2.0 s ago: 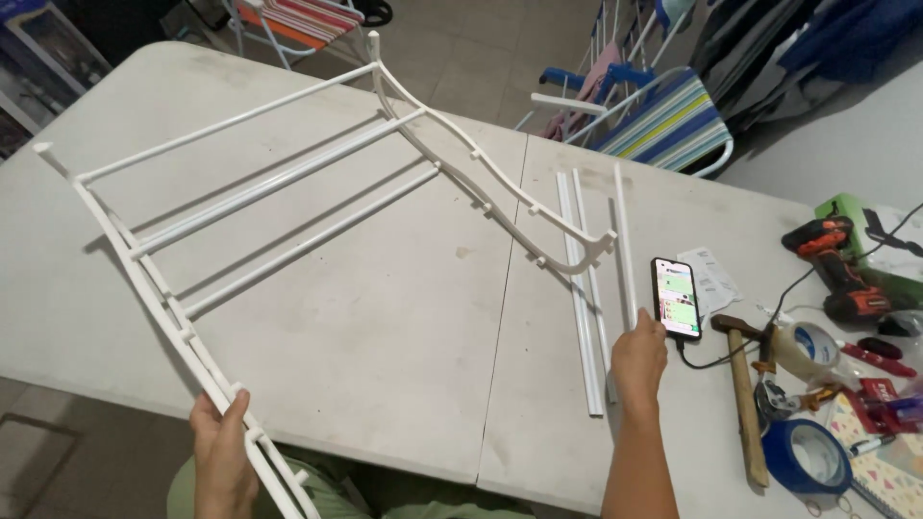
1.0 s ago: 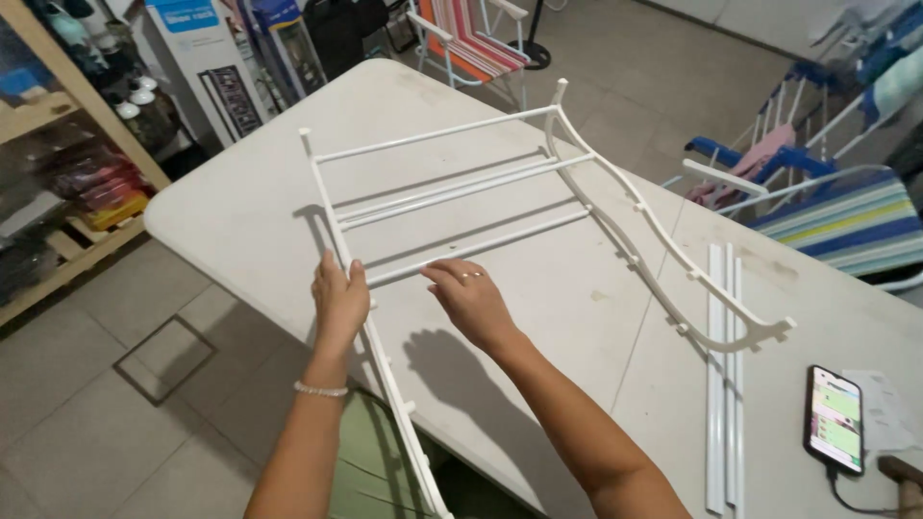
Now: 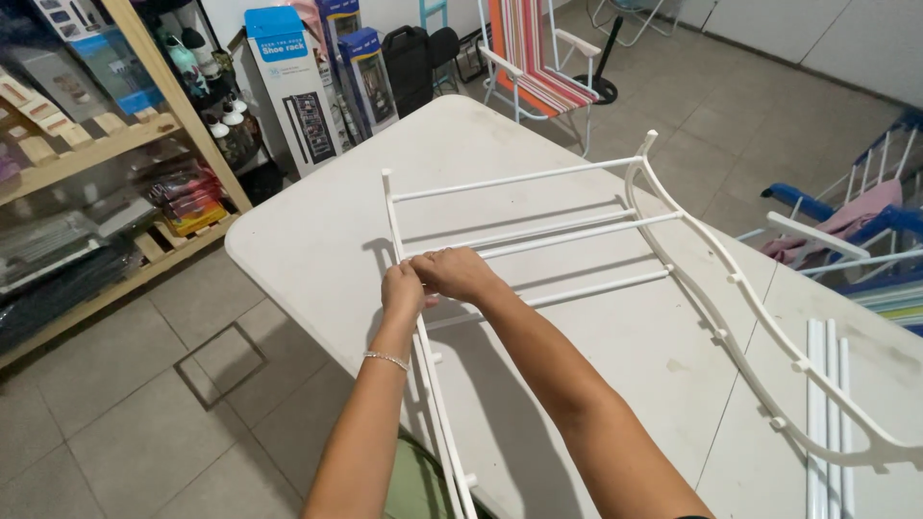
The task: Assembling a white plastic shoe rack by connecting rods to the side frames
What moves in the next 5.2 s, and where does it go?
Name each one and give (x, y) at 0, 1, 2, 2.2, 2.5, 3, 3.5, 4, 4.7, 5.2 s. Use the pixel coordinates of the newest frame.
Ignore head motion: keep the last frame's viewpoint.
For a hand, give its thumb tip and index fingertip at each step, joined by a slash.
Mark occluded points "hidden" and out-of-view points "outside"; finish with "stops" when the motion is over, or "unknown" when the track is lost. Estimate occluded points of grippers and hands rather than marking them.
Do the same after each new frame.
white wavy plastic side frame: (425, 353) (418, 373) (355, 267) (367, 255) stops
white wavy plastic side frame: (724, 306) (742, 306) (734, 400) (716, 391) (678, 364) (683, 366) (697, 370) (702, 374) (702, 374) (697, 394)
white rod: (548, 241) (556, 243) (556, 243) (556, 243) (549, 232) (540, 235) (579, 228) (841, 295) (796, 435) (798, 421)
white rod: (551, 298) (551, 298) (551, 298) (551, 298) (551, 298) (551, 298) (551, 298) (551, 298) (551, 298) (533, 284)
left hand: (411, 260)/(424, 273) (451, 397)/(429, 357) (416, 278)/(416, 266) (573, 289)/(584, 258) (666, 292)/(682, 264) (685, 279)/(676, 275) (710, 291)/(689, 298) outside (478, 358)/(476, 335) (614, 349)/(630, 328)
right hand: (423, 280)/(420, 266) (754, 326)/(780, 307) outside (741, 375)/(730, 362) (692, 298)/(701, 290) (713, 304)/(713, 293) (726, 306)/(723, 296) (783, 394)/(746, 374) outside/(810, 488) (717, 423)/(713, 399)

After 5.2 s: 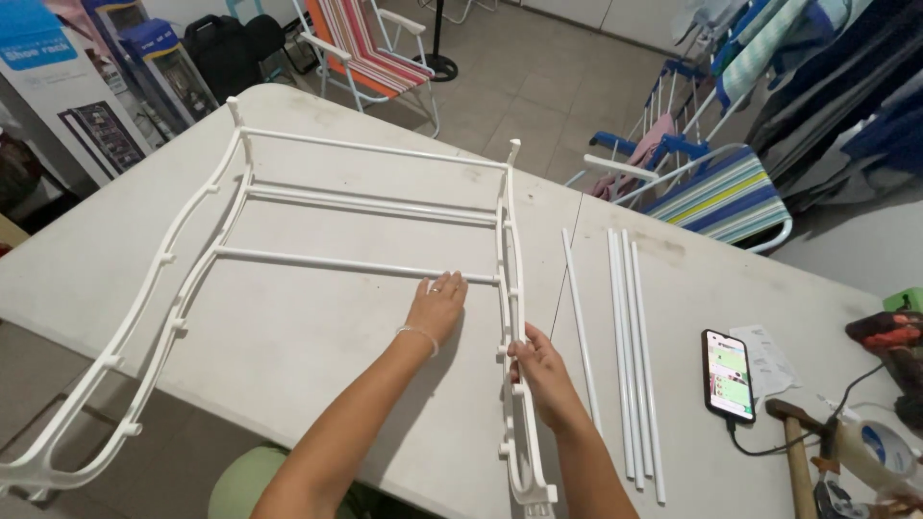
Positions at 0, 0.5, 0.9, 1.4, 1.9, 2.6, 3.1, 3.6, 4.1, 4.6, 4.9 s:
white wavy plastic side frame: (167, 285) (167, 285) (167, 285) (227, 316) (229, 312) (213, 315) (215, 320) (222, 324) stops
white wavy plastic side frame: (513, 324) (530, 322) (532, 315) (545, 298) (545, 298) (545, 298) (545, 298) (545, 298) (545, 298) (550, 308) (548, 308)
white rod: (358, 265) (367, 284) (380, 271) (396, 281) (400, 278) (416, 270) (381, 241) (463, 227) (670, 337) (617, 354) (617, 354)
left hand: (453, 307)/(463, 284) (451, 312)/(468, 298) (315, 291)/(318, 269) (226, 345)/(221, 306) (229, 352)/(224, 314) (219, 354)/(218, 318) (227, 351)/(223, 316) (301, 346)/(266, 315) (551, 477)/(554, 424) (613, 500)/(631, 450) (614, 494)/(624, 455)
right hand: (523, 344)/(524, 325) (539, 341)/(545, 322) (536, 311)/(551, 275) (289, 273)/(293, 270) (252, 287)/(253, 283) (258, 296)/(251, 290) (222, 292)/(237, 289) (480, 399)/(496, 393) (622, 473)/(625, 464) (609, 482)/(602, 458) (599, 477)/(598, 453)

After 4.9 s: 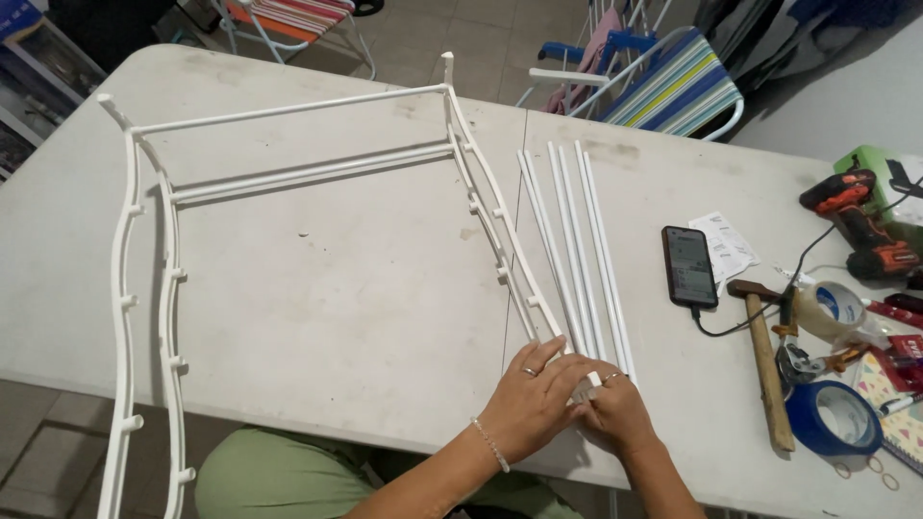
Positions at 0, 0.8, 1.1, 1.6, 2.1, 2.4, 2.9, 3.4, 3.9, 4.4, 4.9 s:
white wavy plastic side frame: (146, 324) (76, 275) (53, 230) (39, 185) (239, 97) (253, 94) (281, 110) (373, 129) (425, 153) (436, 177) (448, 183)
white wavy plastic side frame: (502, 238) (434, 278) (361, 332) (240, 402) (157, 377) (69, 367) (2, 369) (14, 292) (90, 229) stops
white rod: (288, 110) (297, 102) (325, 119) (342, 151) (424, 194) (410, 215) (388, 269) (340, 314) (279, 329) (262, 358) (284, 360)
white rod: (312, 173) (308, 169) (313, 181) (318, 212) (380, 225) (364, 249) (343, 285) (316, 306) (280, 304) (280, 337) (280, 337)
left hand: (585, 404)/(589, 367) (417, 485)/(427, 470) outside outside (101, 353)/(38, 342) (291, 366)/(239, 355) (266, 432)/(211, 385) (138, 405)/(117, 349) outside (487, 325)/(484, 309) (486, 335)/(480, 334)
right hand: (572, 391)/(569, 368) (531, 345)/(523, 339) (489, 281)/(484, 270) (450, 234)/(448, 235) (419, 342)/(413, 333) (362, 402)/(348, 375) (394, 328)/(380, 334) (478, 268)/(482, 256) (485, 269)/(480, 266) (489, 323)/(480, 322) (505, 339)/(495, 341)

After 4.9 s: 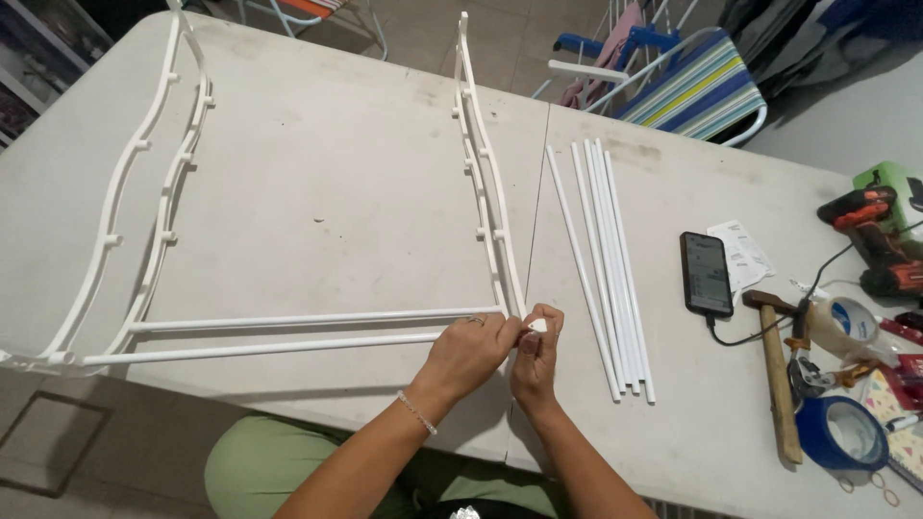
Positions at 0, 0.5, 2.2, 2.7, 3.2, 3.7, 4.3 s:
white wavy plastic side frame: (483, 176) (487, 183) (503, 190) stops
white rod: (303, 346) (323, 343) (536, 235) (595, 198) (572, 268) (572, 277) (572, 277)
right hand: (531, 337)/(518, 337) (535, 346)/(521, 343) (580, 412)/(527, 435) (615, 323)/(620, 303) (581, 339)/(588, 307) (525, 352)/(514, 349) (524, 364)/(513, 370)

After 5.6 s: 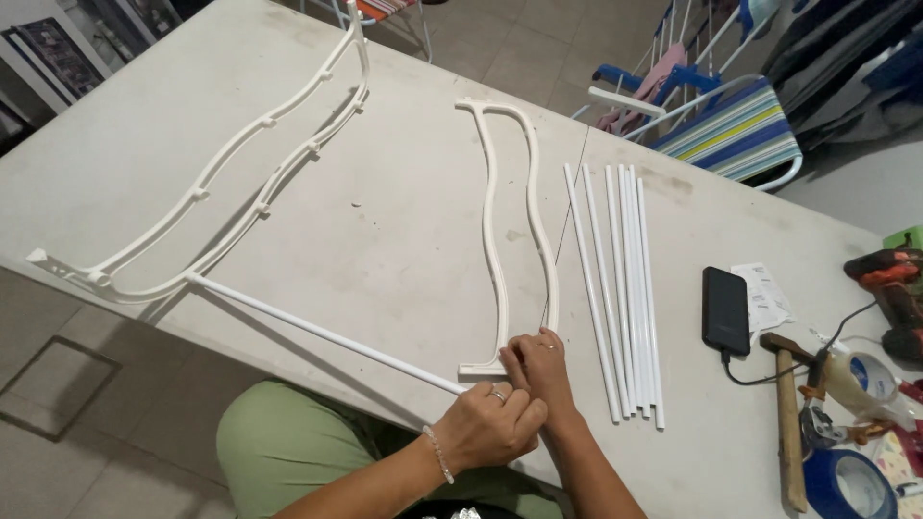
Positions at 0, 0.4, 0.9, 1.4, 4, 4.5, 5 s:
white wavy plastic side frame: (245, 180) (249, 194) (264, 183) (293, 201) (391, 436) (508, 253) (516, 233)
white rod: (346, 342) (347, 367) (347, 359) (437, 351) (595, 293) (607, 271) (607, 271)
left hand: (526, 410)/(522, 421) (550, 463)/(557, 441) (261, 350)/(180, 354) (215, 308)/(215, 296) (187, 452)/(129, 506) (429, 360)/(399, 316) (501, 395)/(483, 343)
right hand: (506, 346)/(511, 355) (481, 364)/(453, 375) (474, 386)/(482, 394) (518, 360)/(531, 354) (544, 396)/(527, 386) (556, 299)/(551, 309) (550, 267)/(544, 275)

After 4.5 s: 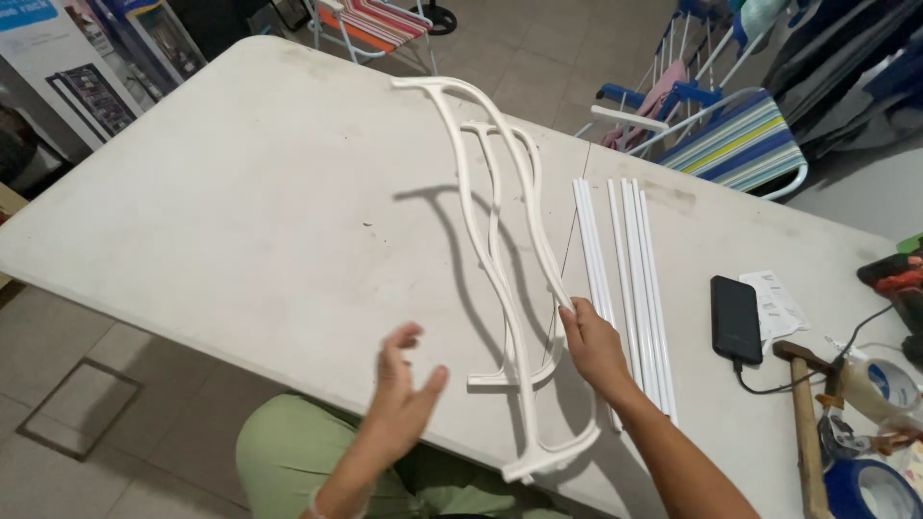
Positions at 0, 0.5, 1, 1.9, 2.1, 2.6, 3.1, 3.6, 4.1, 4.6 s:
white wavy plastic side frame: (521, 252) (521, 252) (521, 252) (521, 252) (521, 252) (521, 252) (521, 252) (450, 232) (357, 172) (369, 146)
white wavy plastic side frame: (516, 267) (525, 248) (523, 248) (532, 243) (525, 236) (522, 240) (523, 243) (464, 224) (369, 166) (375, 153)
left hand: (440, 370)/(411, 328) (514, 408)/(494, 356) (506, 383)/(500, 342) (493, 386)/(509, 357) (483, 378)/(510, 356) (513, 388)/(496, 350) (483, 374)/(501, 338) (421, 365)/(441, 318) (431, 279)/(419, 243) (459, 250)/(447, 248)
right hand: (564, 310)/(561, 320) (558, 279)/(553, 288) (556, 273)/(561, 272) (564, 283)/(567, 281) (569, 277)/(571, 263) (557, 275)/(558, 265) (553, 285)/(562, 272) (563, 369)/(563, 350) (540, 403)/(544, 383) (531, 408)/(540, 386)

